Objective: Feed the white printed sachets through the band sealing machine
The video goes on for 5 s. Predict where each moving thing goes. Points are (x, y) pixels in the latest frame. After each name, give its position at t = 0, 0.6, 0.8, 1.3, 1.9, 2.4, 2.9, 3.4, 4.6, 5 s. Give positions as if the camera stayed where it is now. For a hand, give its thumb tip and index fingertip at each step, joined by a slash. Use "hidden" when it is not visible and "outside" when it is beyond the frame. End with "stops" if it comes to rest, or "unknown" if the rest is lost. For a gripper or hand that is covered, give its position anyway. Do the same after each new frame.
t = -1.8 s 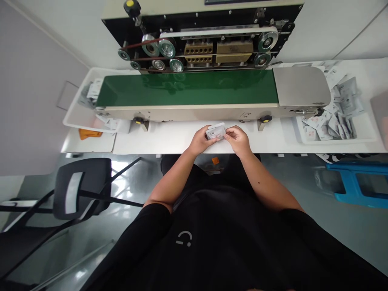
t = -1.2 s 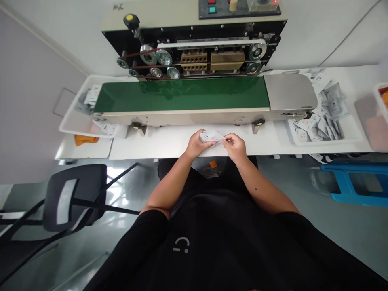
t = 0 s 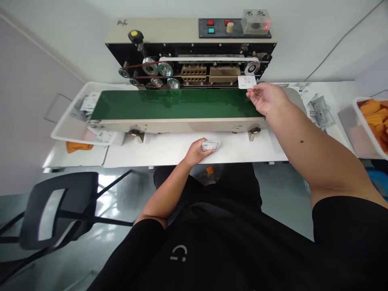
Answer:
white printed sachet: (247, 82) (207, 86) (207, 86) (207, 86) (207, 86) (207, 86) (207, 86) hidden hidden hidden
white printed sachet: hidden hidden hidden (218, 135) (269, 83) (250, 83) (222, 82) stops
white printed sachet: hidden hidden hidden (205, 144) (209, 166) (208, 163) (210, 163) (208, 165) (267, 82) (247, 80)
left hand: (214, 151)/(207, 149) (211, 144)/(205, 144) (213, 146)/(203, 143) (209, 145)/(205, 140) (209, 149)/(216, 144) (206, 146)/(214, 141) (208, 146)/(213, 141) (210, 145)/(213, 142) (206, 148)/(212, 147) (209, 148)/(211, 148)
right hand: (253, 87)/(254, 86) (218, 147)/(220, 141) (210, 151)/(211, 149) (224, 137)/(225, 139) (277, 93)/(277, 88) (257, 87)/(256, 83) (222, 153)/(224, 159) (210, 165)/(211, 169) (272, 92)/(270, 89) (254, 86)/(253, 83)

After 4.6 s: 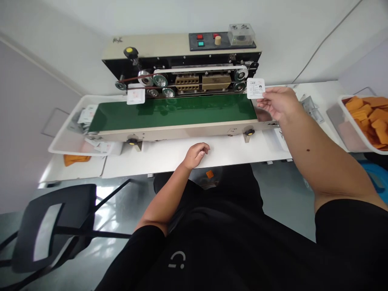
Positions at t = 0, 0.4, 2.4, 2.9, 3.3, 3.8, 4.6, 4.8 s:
white printed sachet: (256, 88) (237, 87) (147, 93) (147, 93) (147, 93) hidden hidden hidden
left hand: (204, 152)/(209, 151) (206, 153)/(208, 152) (211, 151)/(208, 152) (212, 155)/(204, 135) (214, 155)/(208, 139) (214, 154)/(212, 145) (214, 153)/(209, 143) (214, 153)/(209, 143)
right hand: (262, 96)/(260, 93) (245, 91)/(244, 89) unknown

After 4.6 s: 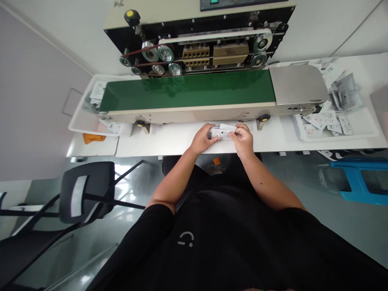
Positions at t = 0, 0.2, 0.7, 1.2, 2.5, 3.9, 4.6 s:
white printed sachet: hidden hidden hidden hidden (261, 60) (183, 70) (183, 70)
right hand: (228, 132)/(233, 136) (227, 134)/(231, 136) (234, 124)/(237, 127) (234, 126)/(234, 126) (258, 68)/(259, 65) (228, 136)/(230, 138) (290, 83)/(296, 78)

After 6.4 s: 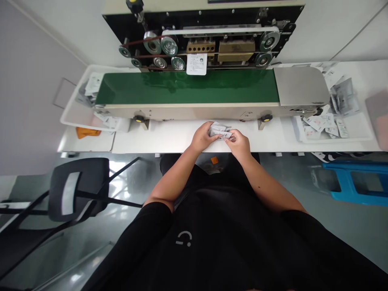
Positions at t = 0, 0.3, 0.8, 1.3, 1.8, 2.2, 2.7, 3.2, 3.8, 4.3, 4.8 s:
white printed sachet: hidden hidden hidden (231, 132) (229, 132) (240, 120) (284, 62) (254, 62) (221, 62) stops
right hand: (225, 139)/(227, 135) (227, 131)/(229, 131) (230, 130)/(232, 130) (237, 126)/(235, 128) (229, 131)/(230, 129) (238, 128)/(237, 122) (290, 71)/(288, 70) unknown

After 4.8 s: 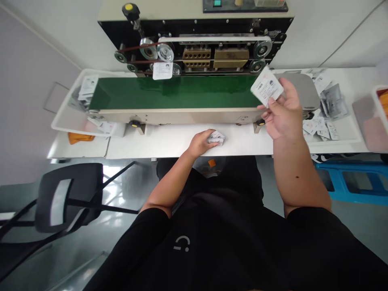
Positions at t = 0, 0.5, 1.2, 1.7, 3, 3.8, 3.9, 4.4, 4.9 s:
white printed sachet: (267, 86) (280, 70) (247, 68) (108, 79) (108, 79) (108, 79) (108, 79) hidden hidden
white printed sachet: hidden hidden hidden hidden (233, 117) (273, 67) (268, 67) (240, 68) (240, 68)
left hand: (219, 145)/(215, 133) (218, 144)/(214, 134) (219, 144)/(215, 134) (219, 142)/(214, 134) (210, 132)/(206, 127) (212, 133)/(207, 129) (212, 133)/(207, 130) (212, 133)/(207, 131) (211, 133)/(205, 128)
right hand: (264, 97)/(270, 87) (284, 82)/(284, 78) (250, 72)/(251, 76) (223, 140)/(225, 137) (239, 120)/(239, 118) (279, 78)/(285, 71) (275, 77)/(281, 70) (255, 73)/(258, 72) (214, 141)/(218, 137)

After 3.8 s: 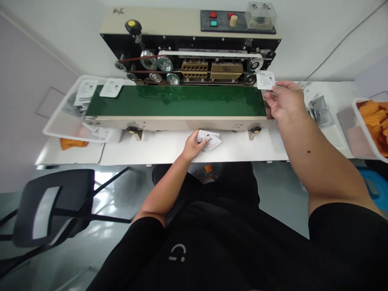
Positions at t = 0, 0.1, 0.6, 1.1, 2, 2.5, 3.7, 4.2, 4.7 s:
white printed sachet: (266, 80) (261, 80) (235, 81) (235, 81) (235, 81) (235, 81) hidden hidden hidden
white printed sachet: hidden hidden hidden hidden (249, 108) (263, 82) (201, 81) stops
white printed sachet: hidden hidden hidden hidden hidden hidden (213, 143) (221, 141) (269, 82)
left hand: (209, 140)/(205, 136) (209, 140)/(205, 137) (209, 140)/(204, 138) (208, 140)/(202, 135) (210, 144)/(204, 139) (211, 144)/(205, 140) (210, 147)/(210, 144) (212, 150)/(212, 137) (210, 146)/(211, 138)
right hand: (271, 90)/(276, 84) (267, 89)/(272, 83) (249, 86)/(251, 85) (211, 147)/(215, 143) (250, 116)/(252, 114) (267, 91)/(269, 87) (230, 141)/(230, 141) (225, 145)/(228, 144) (273, 93)/(275, 89)

